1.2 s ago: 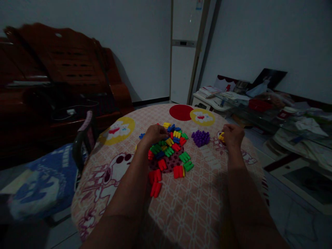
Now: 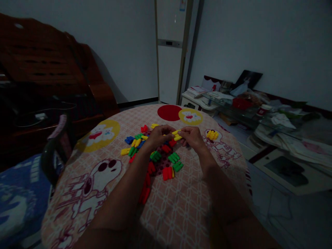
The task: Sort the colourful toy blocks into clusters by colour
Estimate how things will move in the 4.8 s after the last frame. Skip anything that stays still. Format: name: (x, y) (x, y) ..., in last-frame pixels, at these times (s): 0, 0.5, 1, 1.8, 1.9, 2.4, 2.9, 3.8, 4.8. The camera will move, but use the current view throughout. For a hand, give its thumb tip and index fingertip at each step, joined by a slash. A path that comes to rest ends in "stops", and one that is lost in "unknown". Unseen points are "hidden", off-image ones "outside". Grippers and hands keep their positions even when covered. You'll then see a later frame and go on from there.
yellow toy block: (176, 132) (221, 137) (217, 137) (217, 137) (217, 137) (217, 137) (217, 137) hidden hidden
yellow toy block: (155, 126) (155, 126) (155, 126) (159, 126) (158, 127) (175, 135) (180, 142) (215, 140) (217, 138)
left hand: (175, 136)/(175, 133) (169, 132)/(169, 130) (155, 126)/(155, 123) (156, 128)/(158, 124) (156, 130)/(157, 126) (175, 139)/(176, 128) (177, 144)/(180, 124) (183, 144)/(186, 130) (165, 130)/(166, 124)
right hand: (178, 131)/(179, 134) (225, 135)/(226, 135) (224, 135)/(222, 137) (220, 127)/(218, 125) (224, 127)/(222, 125) (187, 129)/(186, 131) (180, 138)/(179, 140) (219, 139)/(218, 142) (218, 142)/(221, 143)

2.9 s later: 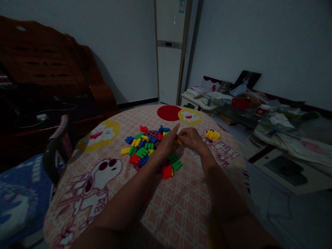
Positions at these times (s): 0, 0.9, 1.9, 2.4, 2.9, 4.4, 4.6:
yellow toy block: (179, 142) (214, 140) (216, 137) (214, 138) hidden hidden hidden
yellow toy block: (136, 142) (136, 142) (136, 142) (135, 143) (141, 136) (208, 141) (211, 142)
left hand: (177, 144)/(180, 124) (182, 144)/(185, 129) (164, 129)/(166, 124) (135, 140)/(136, 139) (140, 135)/(142, 132) (176, 136)/(176, 137) (176, 137)/(176, 137)
right hand: (179, 137)/(178, 140) (218, 139)/(217, 141) (217, 142)/(220, 143) (214, 132)/(215, 132) (201, 129)/(200, 130) (211, 136)/(208, 137) (215, 138)/(213, 140)

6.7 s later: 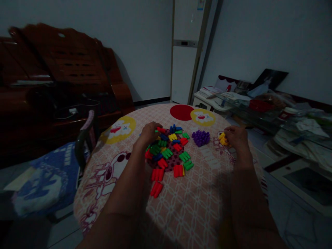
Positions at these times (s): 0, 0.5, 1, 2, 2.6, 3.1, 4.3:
yellow toy block: (158, 136) (163, 138) (178, 137) (215, 129) (233, 140) hidden hidden
yellow toy block: (142, 145) (142, 145) (142, 145) (142, 145) (142, 145) (142, 145) (183, 133)
left hand: (159, 134)/(162, 129) (161, 139)/(164, 137) (176, 138)/(175, 136) (191, 133)/(190, 127) (189, 134)/(190, 129) (162, 123)/(162, 118) (182, 134)/(181, 132)
right hand: (225, 131)/(223, 131) (217, 131)/(214, 132) (183, 139)/(181, 140) (210, 134)/(211, 127) (231, 144)/(236, 146) unknown

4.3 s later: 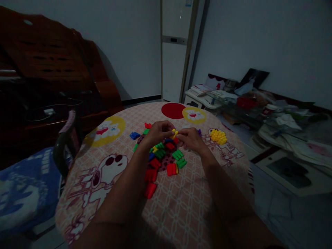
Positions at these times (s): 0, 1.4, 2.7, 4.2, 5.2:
yellow toy block: (175, 132) (224, 139) hidden hidden hidden
yellow toy block: (166, 136) (166, 136) (187, 135) (217, 138) hidden
yellow toy block: hidden hidden (156, 144) hidden (159, 134)
left hand: (174, 133)/(173, 131) (160, 123)/(159, 122) (184, 142)/(186, 130) (174, 135)/(175, 131) (160, 139)/(156, 137)
right hand: (176, 136)/(175, 139) (231, 134)/(231, 136) (190, 132)/(188, 130) (223, 141)/(221, 140) (199, 132)/(197, 133)

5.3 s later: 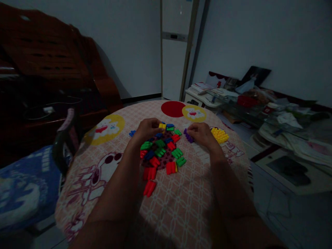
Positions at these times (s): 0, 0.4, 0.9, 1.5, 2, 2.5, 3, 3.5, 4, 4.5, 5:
yellow toy block: (162, 126) (178, 128) (213, 136) (211, 133) hidden hidden hidden hidden hidden hidden hidden
yellow toy block: (176, 167) (176, 167) (176, 167) (176, 167) (174, 170) (170, 171) (192, 141) (212, 134) hidden hidden hidden
red toy block: (171, 167) (171, 167) (171, 167) (171, 167) (168, 168) (161, 170) stops
left hand: (165, 131)/(161, 129) (183, 132)/(178, 132) (178, 132)/(179, 130) (174, 134)/(175, 133) (157, 120)/(156, 119) (156, 120)/(155, 119) (156, 119)/(155, 119) (154, 119)/(153, 118) (137, 113)/(137, 113) (133, 109)/(134, 110) (147, 142)/(148, 138)
right hand: (189, 132)/(188, 133) (179, 130)/(181, 131) (215, 127)/(214, 128) (213, 129)/(212, 128) (174, 165)/(172, 163) (170, 175)/(168, 168) (194, 139)/(191, 138) (214, 134)/(214, 133) (196, 129)/(196, 131) (176, 162)/(177, 153) (193, 151)/(190, 150)

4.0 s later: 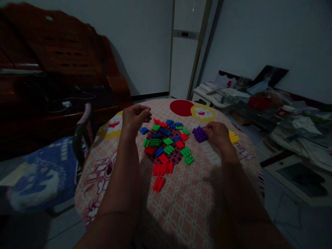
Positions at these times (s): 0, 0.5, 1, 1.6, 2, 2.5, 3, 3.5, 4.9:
green toy block: (154, 142) (154, 142) (154, 143) (192, 136) (210, 148) (244, 149) (246, 152) stops
green toy block: (186, 152) (186, 152) (186, 152) (186, 152) (186, 152) (186, 152) (186, 152) (187, 151) (240, 153)
left hand: (150, 111)/(149, 111) (147, 106)/(147, 107) (157, 139)/(157, 135) (188, 137)/(186, 135) (196, 149)/(201, 143) (183, 145)/(185, 145) (182, 146)/(186, 147) (184, 152)/(186, 147) (161, 134)/(163, 133)
right hand: (205, 129)/(206, 131) (184, 161)/(185, 151) (201, 151)/(199, 149) (209, 148)/(204, 148) (212, 149)/(210, 150) (242, 152)/(242, 151) (241, 151)/(244, 149) (210, 149)/(207, 150) (240, 152)/(241, 151)

